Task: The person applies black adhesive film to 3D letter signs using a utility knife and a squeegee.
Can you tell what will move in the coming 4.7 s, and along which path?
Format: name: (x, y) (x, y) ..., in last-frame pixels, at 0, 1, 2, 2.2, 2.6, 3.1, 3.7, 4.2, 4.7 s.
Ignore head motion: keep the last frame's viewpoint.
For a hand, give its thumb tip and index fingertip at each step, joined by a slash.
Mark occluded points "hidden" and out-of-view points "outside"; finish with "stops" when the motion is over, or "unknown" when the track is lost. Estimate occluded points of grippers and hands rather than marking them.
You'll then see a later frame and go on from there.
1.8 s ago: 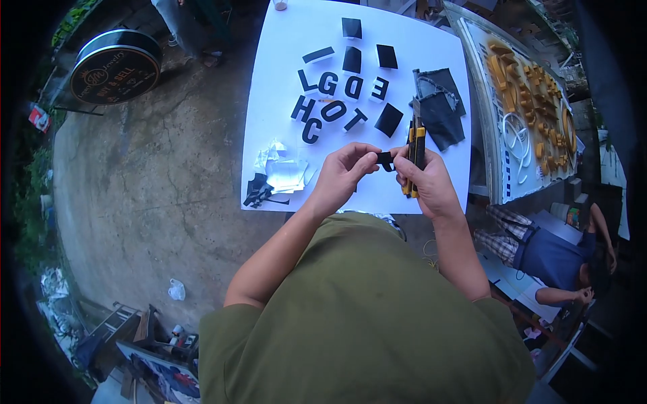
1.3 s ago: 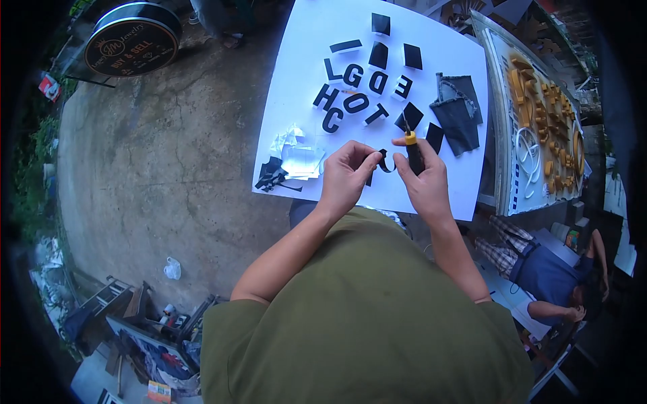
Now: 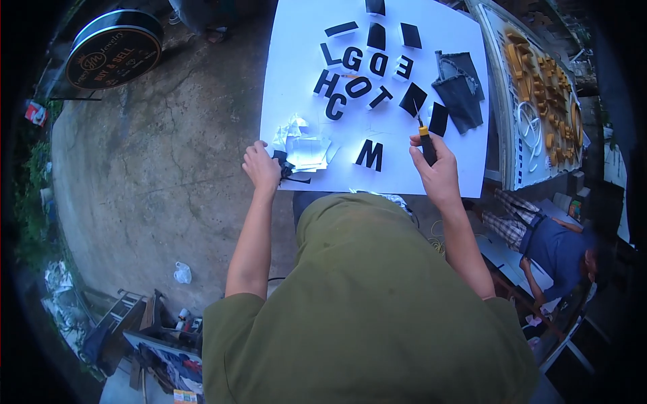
yellow and black utility knife: (427, 143) (431, 165) (422, 168) (433, 158) (454, 132) (464, 133) (472, 142) (465, 140) (457, 137)
black 3D letter W: (370, 156) (379, 153) (378, 167) (389, 158) (419, 155) (424, 159) (382, 151) stops
left hand: (275, 160)/(262, 146) (369, 159)/(372, 130) (361, 170)/(383, 148) (378, 174)/(389, 140) (403, 172)/(420, 126) (409, 177)/(427, 128) (372, 164)/(381, 132) (431, 146)/(429, 145) (420, 143)/(420, 141)
right hand: (411, 147)/(414, 139) (425, 172)/(426, 165) (415, 175)/(417, 169) (423, 165)/(425, 158) (442, 139)/(442, 128) (448, 142)/(451, 130) (461, 149)/(460, 138) (456, 154)/(453, 139) (446, 148)/(444, 133)

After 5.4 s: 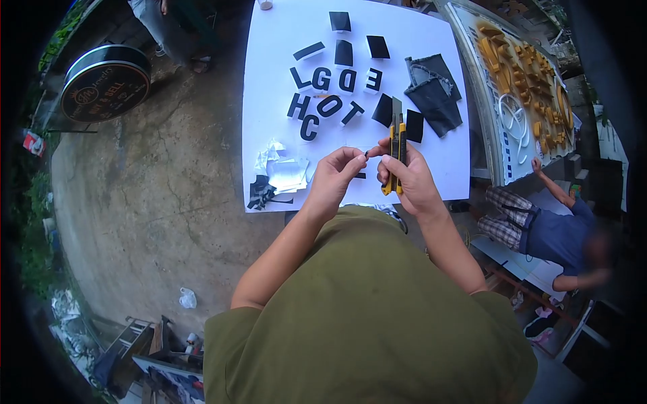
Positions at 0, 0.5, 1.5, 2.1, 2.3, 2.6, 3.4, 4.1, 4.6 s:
yellow and black utility knife: (396, 144) (367, 160) (369, 158) (407, 173) (433, 188) (453, 207) (467, 214) (457, 214) (432, 192)
tiny black film scrap: (366, 155) (274, 183) hidden hidden hidden hidden hidden hidden hidden
left hand: (363, 157)/(366, 160) (273, 185)/(270, 187) (256, 190)/(244, 181) (315, 164)/(313, 148) (392, 188)/(398, 176) (519, 318)/(538, 322) (545, 374)/(550, 378) (445, 223)/(455, 205) (348, 192)/(336, 159)
right hand: (384, 157)/(381, 145) (359, 170)/(358, 159) (366, 169)/(370, 157) (402, 182)/(407, 171) (431, 198)/(434, 188) (449, 212)/(452, 205) (464, 220)/(466, 214) (456, 220)/(459, 213) (429, 198)/(431, 189)

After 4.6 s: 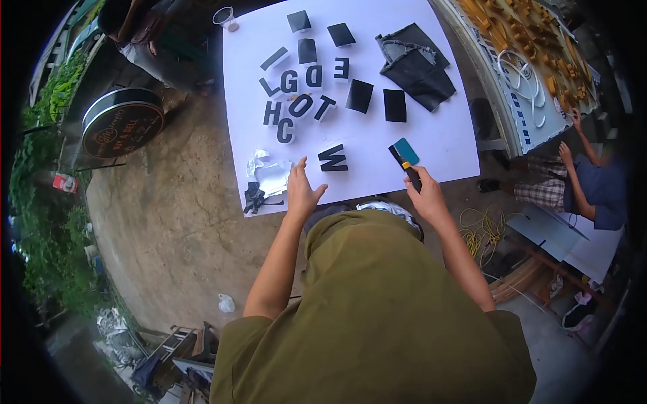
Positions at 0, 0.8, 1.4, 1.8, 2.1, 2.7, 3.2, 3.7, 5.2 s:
yellow and black utility knife: (411, 175) (407, 168) (392, 146) (375, 143) (369, 142) (366, 145) (355, 145) (358, 159) (438, 112)
black 3D letter W: (333, 159) (348, 150) (350, 146) (337, 153) (327, 152) (315, 159) (305, 159) (252, 136) (363, 65)
left hand: (325, 187)/(305, 156) (343, 169)/(323, 137) (347, 169)/(320, 126) (322, 153)/(316, 130) (304, 152)/(305, 126) (297, 160)/(299, 137) (287, 162)/(290, 142) (246, 145)/(249, 142) (357, 64)/(345, 66)
right hand: (408, 181)/(411, 171) (390, 171)/(399, 165) (367, 154)/(388, 139) (347, 159)/(373, 139) (340, 157)/(369, 135) (346, 146)/(362, 142) (336, 151)/(352, 143) (340, 166)/(356, 155) (430, 117)/(433, 113)

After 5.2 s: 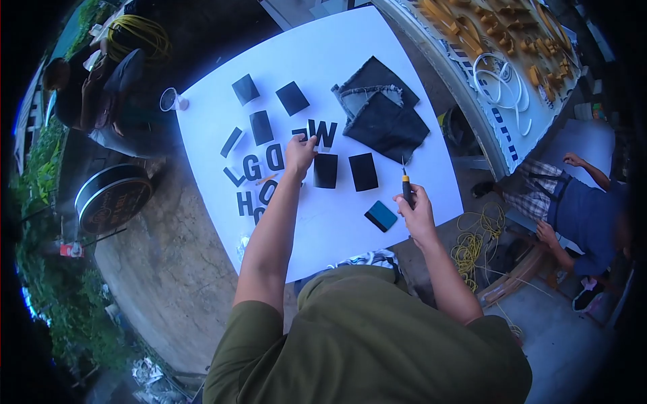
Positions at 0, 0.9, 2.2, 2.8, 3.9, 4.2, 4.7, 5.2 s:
yellow and black utility knife: (406, 189) (409, 189) (340, 239) (295, 281) (352, 265) (371, 260) (363, 248) (343, 237)
3D letter I with black film: (231, 141) (233, 137) (286, 241) (285, 273) (311, 235) (321, 223) stops
left hand: (315, 137)/(303, 136) (242, 140)/(226, 134) (264, 257)/(269, 243) (251, 293)/(269, 281) (311, 249)/(300, 238) (324, 236)/(311, 226) (324, 249)/(315, 226) (329, 245)/(318, 223)
right hand: (397, 199)/(402, 189) (402, 194)/(404, 185) (327, 250)/(336, 232) (279, 299)/(292, 268) (347, 276)/(352, 261) (367, 269)/(371, 253) (363, 257)/(365, 238) (346, 247)/(345, 227)

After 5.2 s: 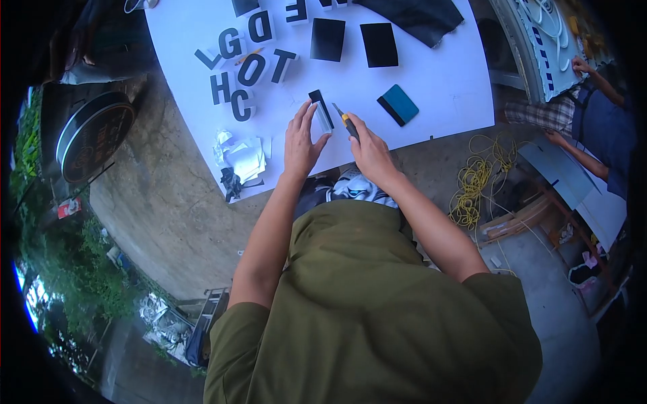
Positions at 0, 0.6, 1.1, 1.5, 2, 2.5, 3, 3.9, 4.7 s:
yellow and black utility knife: (349, 124) (331, 111) (332, 113) (333, 114) (343, 128) (348, 135) (353, 139) (372, 129) (347, 119)
left hand: (329, 136)/(315, 104) (332, 131)/(315, 103) (334, 131)/(314, 102) (334, 130)/(315, 103) (335, 131)/(315, 105) (336, 130)/(315, 105) (336, 130)/(315, 104) (323, 120)/(316, 110) (323, 115)/(317, 111)
right hand: (352, 137)/(353, 111) (342, 128)/(335, 105) (341, 127)/(334, 104) (342, 130)/(334, 107) (353, 144)/(344, 120) (359, 152)/(351, 128) (362, 156)/(355, 131) (374, 142)/(375, 116) (354, 133)/(349, 110)

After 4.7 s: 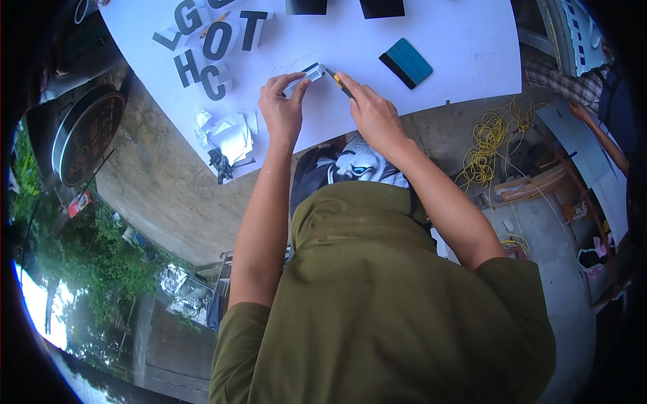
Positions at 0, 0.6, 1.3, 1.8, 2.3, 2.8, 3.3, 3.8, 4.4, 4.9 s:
yellow and black utility knife: (342, 85) (340, 85) (339, 90) (343, 94) (343, 91) (332, 88) (323, 81) (320, 81) (325, 89) (339, 105)
3D letter I with black film: (304, 78) (303, 78) (304, 77) (303, 78) (309, 88) (313, 88) stops
left hand: (310, 81)/(303, 76) (308, 80)/(301, 75) (308, 80)/(303, 77) (309, 80)/(303, 77) (299, 87)/(281, 78) (316, 94)/(302, 69) (314, 88)/(291, 66) stops
right hand: (352, 101)/(343, 73) (351, 101)/(341, 72) (349, 106)/(340, 78) (352, 113)/(344, 84) (350, 110)/(346, 78) (341, 106)/(334, 75) (334, 100)/(324, 71) (333, 101)/(320, 73) (339, 108)/(327, 80) (351, 124)/(339, 96)

